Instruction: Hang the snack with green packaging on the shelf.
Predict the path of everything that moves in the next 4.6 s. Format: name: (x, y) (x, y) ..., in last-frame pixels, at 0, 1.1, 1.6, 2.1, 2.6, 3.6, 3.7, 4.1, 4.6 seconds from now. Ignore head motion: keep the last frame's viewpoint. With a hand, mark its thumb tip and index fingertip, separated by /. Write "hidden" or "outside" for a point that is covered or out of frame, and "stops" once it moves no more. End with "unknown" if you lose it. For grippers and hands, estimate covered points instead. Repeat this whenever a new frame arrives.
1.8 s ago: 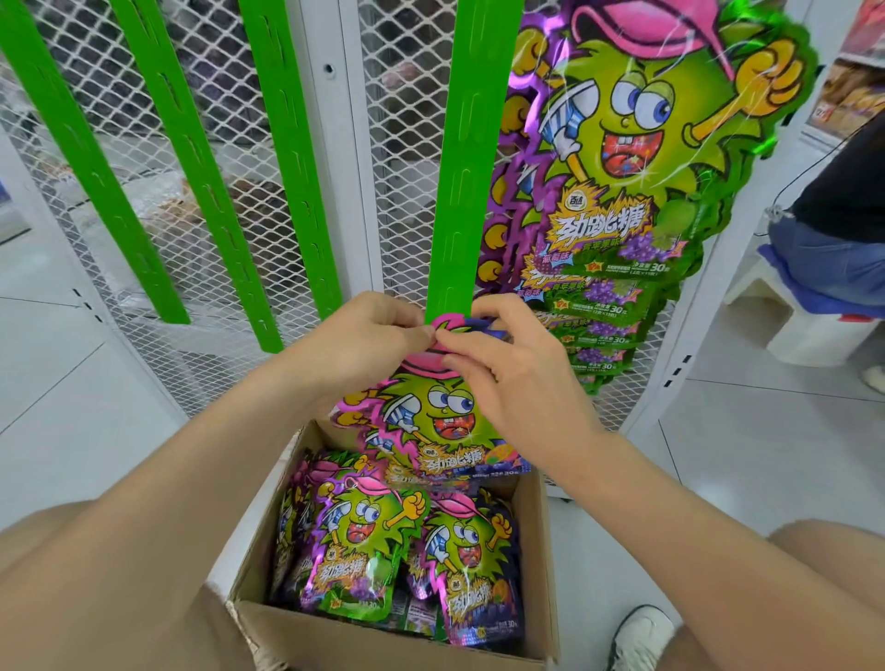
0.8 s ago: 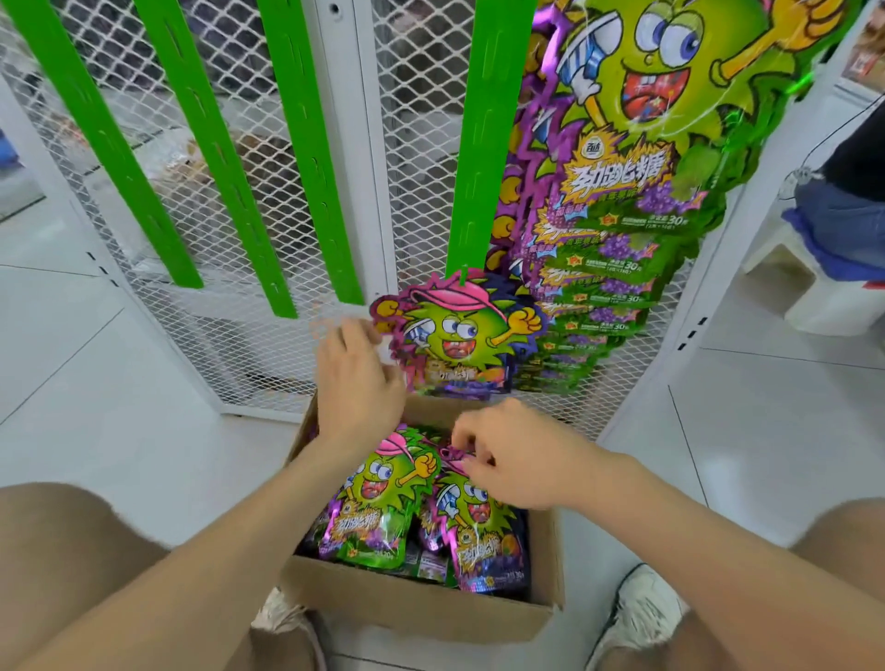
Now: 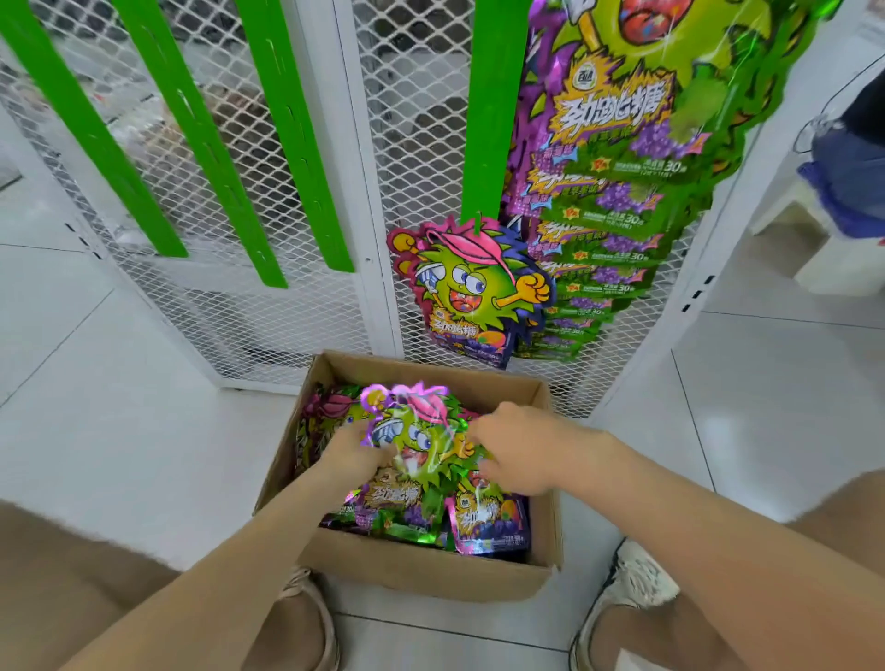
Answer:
green grape candy packet: (412, 454) (698, 13) outside outside outside outside stops
green grape candy packet: hidden hidden hidden hidden hidden (377, 439) (377, 439) (365, 427) (410, 411)
left hand: (398, 450)/(394, 437) outside outside outside outside (435, 290)/(451, 307) (412, 386)/(415, 396) (403, 479)/(377, 448) (405, 435)/(394, 429)
right hand: (484, 455)/(489, 444) outside outside outside outside (499, 320)/(507, 337) (491, 404)/(490, 413) (477, 428)/(478, 429) (444, 399)/(476, 422)

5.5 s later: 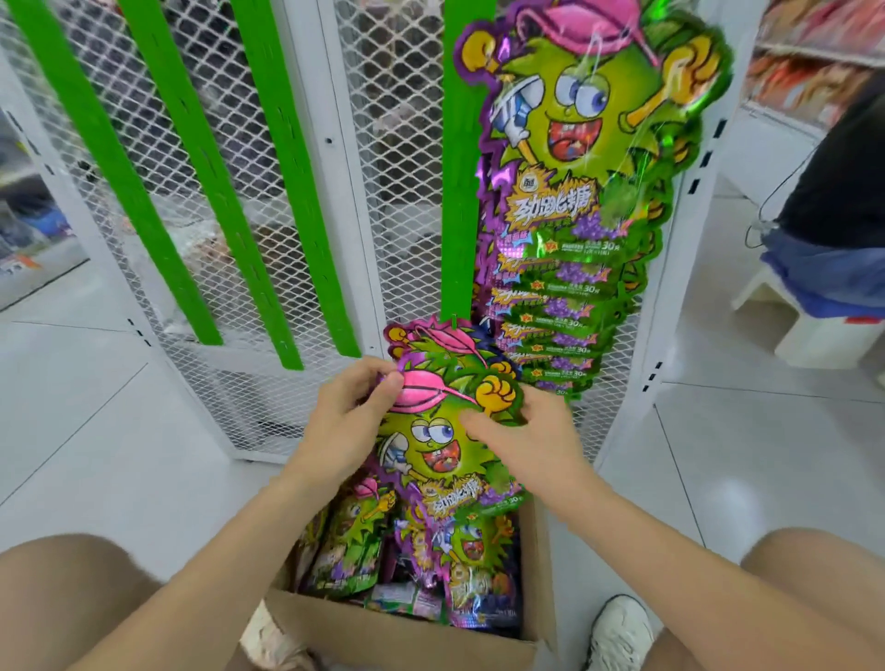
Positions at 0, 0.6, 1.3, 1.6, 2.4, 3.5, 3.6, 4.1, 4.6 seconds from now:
green grape candy packet: (445, 445) (534, 161) outside outside (599, 43) hidden hidden hidden (619, 85)
pink and blue candy packet: (481, 570) (481, 570) (481, 570) (481, 570) (481, 570) (481, 570) (481, 570) (468, 537) (456, 475)
left hand: (399, 376)/(405, 386) (521, 1)/(539, 18) outside outside outside (439, 520)/(415, 506) (443, 527)/(415, 513) (425, 497)/(429, 494) (410, 429)/(422, 428)
right hand: (461, 420)/(474, 407) (559, 80)/(549, 50) outside outside outside (490, 486)/(496, 484) (494, 477)/(499, 478) (501, 468)/(505, 473) (481, 424)/(505, 445)

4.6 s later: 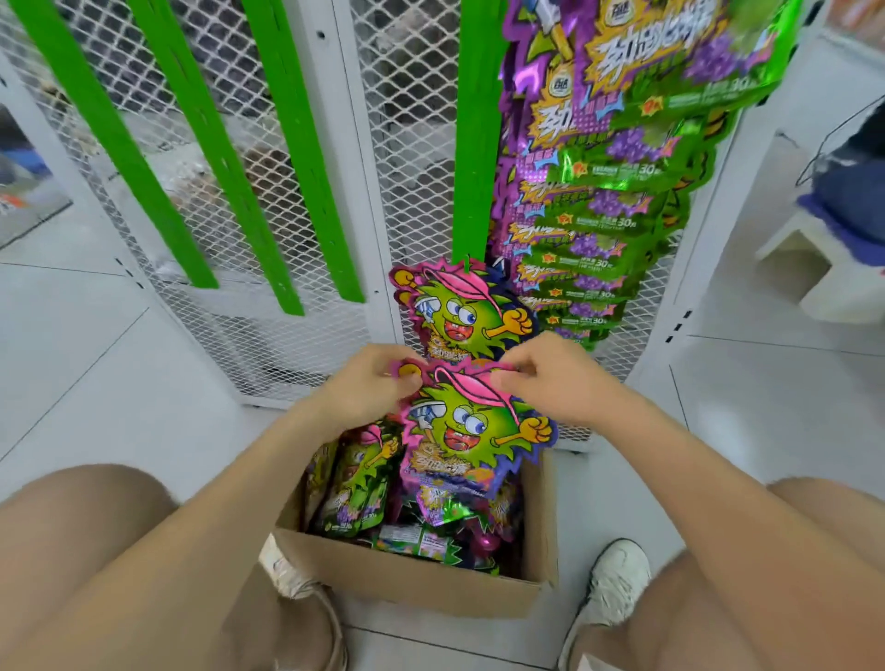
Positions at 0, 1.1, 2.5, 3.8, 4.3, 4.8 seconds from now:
pink and blue candy packet: (467, 429) (460, 291) (460, 352) (452, 346) (459, 361) (461, 296)
left hand: (418, 380)/(431, 379) (440, 200)/(445, 239) (435, 223)/(398, 267) (445, 247)/(448, 276) (459, 262)/(443, 292) (426, 281)/(422, 230)
right hand: (495, 376)/(520, 398) (478, 243)/(477, 231) (475, 271)/(486, 254) (458, 250)/(489, 240) (476, 266)/(496, 270) (471, 315)/(480, 308)

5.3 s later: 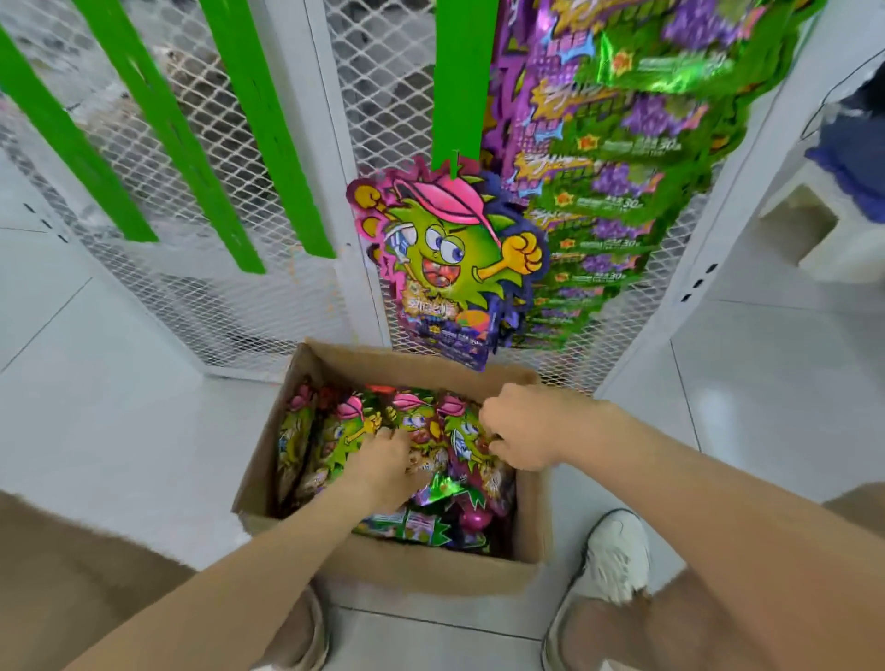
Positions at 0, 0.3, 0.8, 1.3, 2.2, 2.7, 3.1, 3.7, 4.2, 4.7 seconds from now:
pink and blue candy packet: (470, 450) (481, 446) (454, 457) (468, 343) (434, 221) (406, 230) (412, 266) (443, 213) stops
green grape candy packet: (422, 440) (422, 440) (422, 440) (422, 440) (422, 440) (422, 440) (422, 440) (422, 440) (434, 442) (451, 431)
left hand: (431, 464)/(402, 449) (452, 421)/(437, 436) (406, 382)/(432, 372) (412, 193)/(423, 132) (370, 28)/(380, 128) (392, 22)/(395, 109) (392, 112)/(365, 152) (372, 189)/(362, 110) (432, 491)/(421, 437) (419, 462)/(450, 419)
right hand: (500, 436)/(509, 431) (517, 423)/(530, 422) (488, 386)/(547, 389) (483, 278)/(499, 304) (434, 104)/(451, 70) (414, 45)/(445, 13) (416, 89)/(435, 79) (439, 255)/(435, 248) (504, 432)/(519, 436) (510, 392)/(527, 419)

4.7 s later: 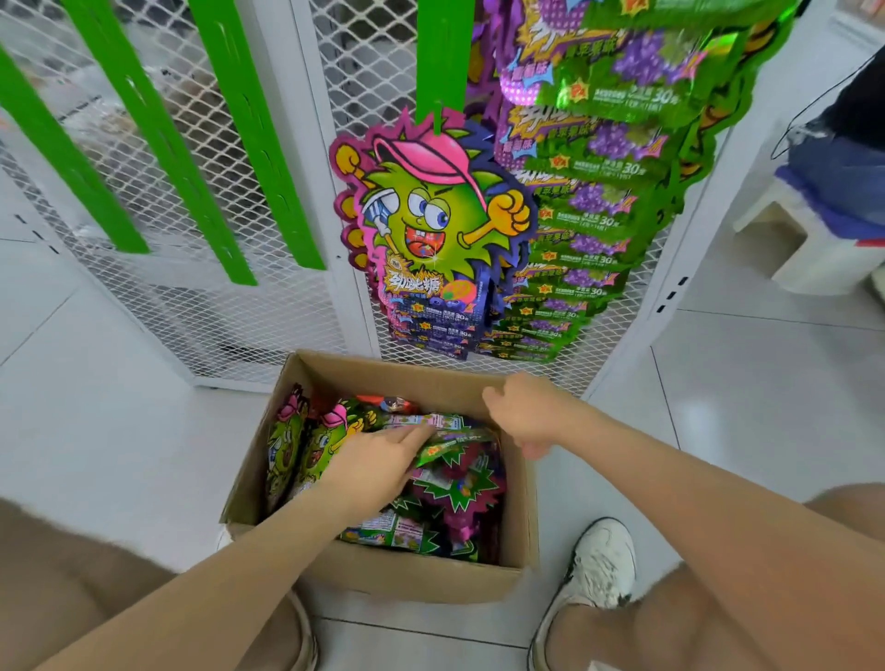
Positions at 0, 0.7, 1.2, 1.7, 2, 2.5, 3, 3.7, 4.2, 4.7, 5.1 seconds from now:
green grape candy packet: (436, 436) (431, 433) (506, 135) outside outside outside outside outside stops
pink and blue candy packet: hidden hidden (430, 417) (430, 417) (430, 417) (430, 417) (430, 417) (430, 417) (430, 417) (442, 434) (451, 411)
left hand: (404, 467)/(435, 424) (391, 325)/(393, 310) outside unknown
right hand: (493, 396)/(510, 423) (471, 403)/(470, 365) outside unknown

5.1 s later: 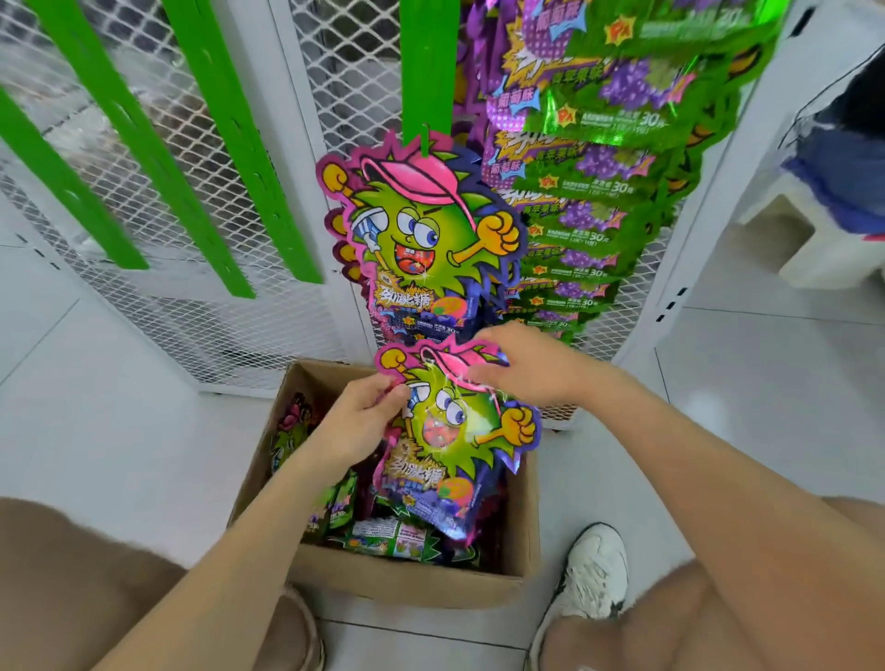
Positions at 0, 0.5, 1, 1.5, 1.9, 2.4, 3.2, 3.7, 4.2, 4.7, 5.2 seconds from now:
pink and blue candy packet: (447, 432) (436, 422) (420, 288) (412, 204) (379, 171) (394, 233) (419, 196) stops
green grape candy packet: hidden hidden (428, 437) (428, 437) (428, 437) (428, 437) (428, 437) (436, 446) (410, 470) (395, 452) (422, 414)
left hand: (414, 383)/(401, 412) (387, 375)/(397, 387) (374, 99)/(387, 21) (377, 27)/(388, 78) (344, 3)/(332, 85) (364, 70)/(354, 120) (400, 454)/(399, 449) (408, 472)/(414, 456) (411, 378)/(413, 363) (374, 327)/(377, 326) (422, 314)/(410, 287)
right hand: (463, 370)/(472, 360) (461, 346)/(474, 355) (450, 203)/(460, 180) (425, 111)/(428, 67) (367, 9)/outside (392, 98)/(411, 76) (479, 462)/(482, 458) (502, 462)/(507, 464) (457, 405)/(463, 410) (464, 374)/(471, 372) (447, 311)/(431, 310)

